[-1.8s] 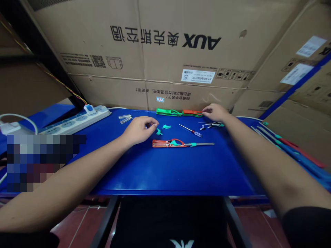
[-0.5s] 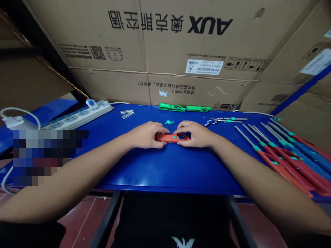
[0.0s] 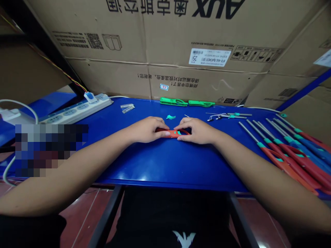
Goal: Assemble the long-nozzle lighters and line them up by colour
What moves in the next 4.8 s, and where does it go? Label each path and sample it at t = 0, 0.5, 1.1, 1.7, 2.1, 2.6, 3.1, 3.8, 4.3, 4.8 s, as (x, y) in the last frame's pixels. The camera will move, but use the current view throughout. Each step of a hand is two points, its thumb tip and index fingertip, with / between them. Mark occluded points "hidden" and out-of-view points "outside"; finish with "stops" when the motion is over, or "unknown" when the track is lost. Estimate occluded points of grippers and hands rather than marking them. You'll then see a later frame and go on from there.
orange long-nozzle lighter: (178, 134) (184, 135) (177, 130) (174, 132) (169, 128) (161, 114) (164, 114) (191, 110) (190, 127) (168, 145)
orange casing cover: (171, 134) (175, 134) (171, 132) (170, 133) (161, 137) (167, 127) (173, 122) (201, 118) (203, 129) (179, 144)
left hand: (168, 136)/(172, 133) (168, 138)/(167, 134) (177, 135)/(172, 133) (177, 133)/(167, 135) (174, 122)/(171, 129) (163, 102)/(167, 104) (167, 104)/(170, 114) (143, 107)/(139, 110) (143, 112)/(142, 112) (153, 119)/(152, 119)
right hand: (177, 139)/(173, 131) (202, 140)/(200, 134) (186, 131)/(181, 128) (184, 130)/(174, 129) (182, 124)/(172, 118) (169, 142)/(179, 146) (171, 127)/(163, 121) (197, 123)/(193, 114) (202, 135)/(192, 126) (182, 150)/(171, 142)

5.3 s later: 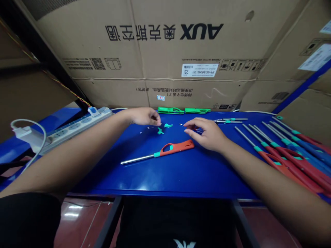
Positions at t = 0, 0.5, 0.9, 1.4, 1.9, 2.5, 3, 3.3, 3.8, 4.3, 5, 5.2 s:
orange long-nozzle lighter: (164, 152) (164, 152) (164, 152) (164, 152) (176, 146) (174, 147) (172, 148) (179, 148) (177, 148) stops
tiny screw: (160, 126) (181, 132) (179, 134) (192, 137) (192, 140) (193, 143) (188, 147) hidden hidden hidden hidden hidden
left hand: (161, 127)/(158, 127) (184, 136)/(181, 137) (179, 137)/(175, 138) (149, 126)/(150, 128) (189, 155)/(185, 145) (180, 152)/(182, 145) (175, 153)/(179, 146) (189, 152)/(187, 146) (186, 152)/(185, 146) stops
right hand: (186, 132)/(184, 128) (183, 134)/(182, 133) (180, 136)/(182, 135) (194, 137)/(194, 138) (195, 142)/(193, 143) (197, 144)/(192, 146) (194, 149)/(188, 150) (193, 151)/(187, 151) (204, 137)/(206, 135) (202, 125)/(201, 122) (198, 127)/(191, 117) (198, 126)/(192, 116)

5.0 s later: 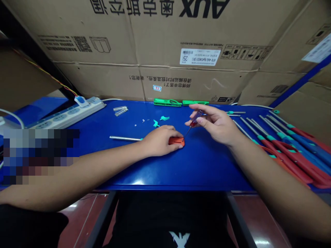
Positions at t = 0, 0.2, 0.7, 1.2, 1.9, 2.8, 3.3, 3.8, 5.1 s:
orange long-nozzle lighter: (172, 141) (172, 141) (172, 141) (172, 141) (173, 141) (166, 145) (161, 144) (159, 143) (155, 139)
orange casing cover: (176, 141) (176, 141) (176, 141) (176, 141) (176, 141) (172, 144) (169, 144) (167, 143) (167, 141)
small red screwdriver: (193, 124) (193, 123) (192, 123) (193, 122) (190, 124) (186, 127) (180, 125) (181, 130) (196, 121)
left hand: (181, 147)/(183, 139) (181, 147)/(183, 139) (181, 147)/(183, 139) (181, 147)/(183, 139) (181, 147)/(183, 139) (193, 134)/(187, 135) (193, 131)/(188, 128) (177, 115)/(186, 125) (151, 150)/(151, 140)
right hand: (196, 119)/(189, 108) (196, 118)/(190, 107) (196, 118)/(189, 107) (197, 116)/(191, 104) (189, 124)/(185, 117) (183, 116)/(201, 121) (184, 117)/(198, 121) (178, 121)/(198, 123) (196, 122)/(202, 126)

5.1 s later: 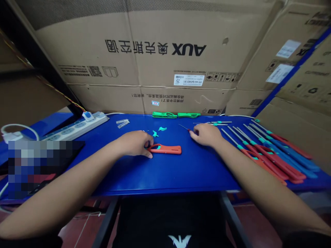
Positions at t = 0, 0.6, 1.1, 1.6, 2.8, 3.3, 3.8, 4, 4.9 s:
orange long-nozzle lighter: (155, 148) (158, 147) (173, 126) (165, 132) hidden hidden hidden hidden hidden
orange casing cover: (167, 149) (165, 150) (178, 130) (174, 138) hidden hidden hidden hidden hidden
green casing half: (164, 115) (164, 115) (164, 115) (164, 115) (164, 115) (165, 115) (177, 147) (176, 154) (164, 148)
metal nozzle with wires: (217, 123) (217, 123) (217, 123) (217, 123) (217, 123) (215, 123) (214, 122) (214, 117) (200, 150)
left hand: (152, 157)/(152, 149) (159, 149)/(158, 146) (179, 199)/(170, 191) (178, 199)/(172, 192) (163, 122)/(160, 122) (155, 113)/(154, 114) (156, 146)/(157, 149) (157, 148)/(158, 151) (154, 153)/(159, 147)
right hand: (191, 131)/(196, 135) (169, 155)/(162, 145) (179, 132)/(173, 130) (175, 143)/(170, 138) (239, 121)/(237, 120) (214, 125)/(213, 123) (212, 123)/(210, 123) (214, 119)/(212, 118) (195, 156)/(191, 152)

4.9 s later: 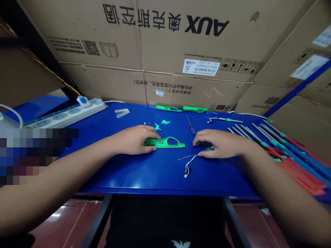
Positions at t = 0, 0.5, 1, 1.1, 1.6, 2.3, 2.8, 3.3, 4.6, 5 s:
green casing half: (165, 143) (166, 143) (166, 143) (166, 143) (165, 144) (162, 146) (161, 151) (160, 151) (166, 150) (171, 150)
metal nozzle with wires: (207, 149) (208, 149) (204, 142) (202, 140) (196, 147) (180, 154) (177, 147) (177, 149) (196, 149) (196, 149)
left hand: (155, 148)/(160, 142) (163, 138)/(161, 140) (166, 135)/(165, 139) (165, 134)/(165, 138) (163, 151)/(164, 146) (160, 152)/(162, 151) (160, 151)/(165, 148) (161, 151)/(166, 149) (162, 148)/(171, 144) (169, 151)/(173, 152)
right hand: (200, 155)/(195, 150) (201, 152)/(196, 152) (197, 148)/(195, 145) (194, 147)/(192, 143) (188, 153)/(188, 150) (174, 157)/(168, 155) (170, 147)/(164, 147) (170, 149)/(165, 150) (188, 143)/(186, 144) (191, 152)/(187, 153)

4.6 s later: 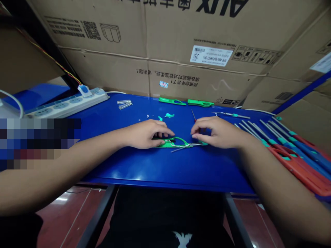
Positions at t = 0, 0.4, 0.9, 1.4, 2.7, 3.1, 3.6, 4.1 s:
metal nozzle with wires: (202, 143) (201, 144) (200, 144) (200, 144) (193, 146) (193, 146) (192, 147) (197, 146)
left hand: (166, 141)/(175, 138) (173, 145)/(177, 145) (173, 145)/(176, 146) (172, 144)/(175, 147) (164, 146)/(172, 150) (167, 146)/(173, 150) (163, 145)/(173, 150) (136, 106)/(131, 104)
right hand: (193, 137)/(191, 138) (195, 147)/(191, 148) (194, 147)/(193, 147) (193, 151)/(193, 147) (186, 151)/(184, 152) (186, 149)/(185, 151) (185, 153)/(184, 153) (184, 140)/(182, 139)

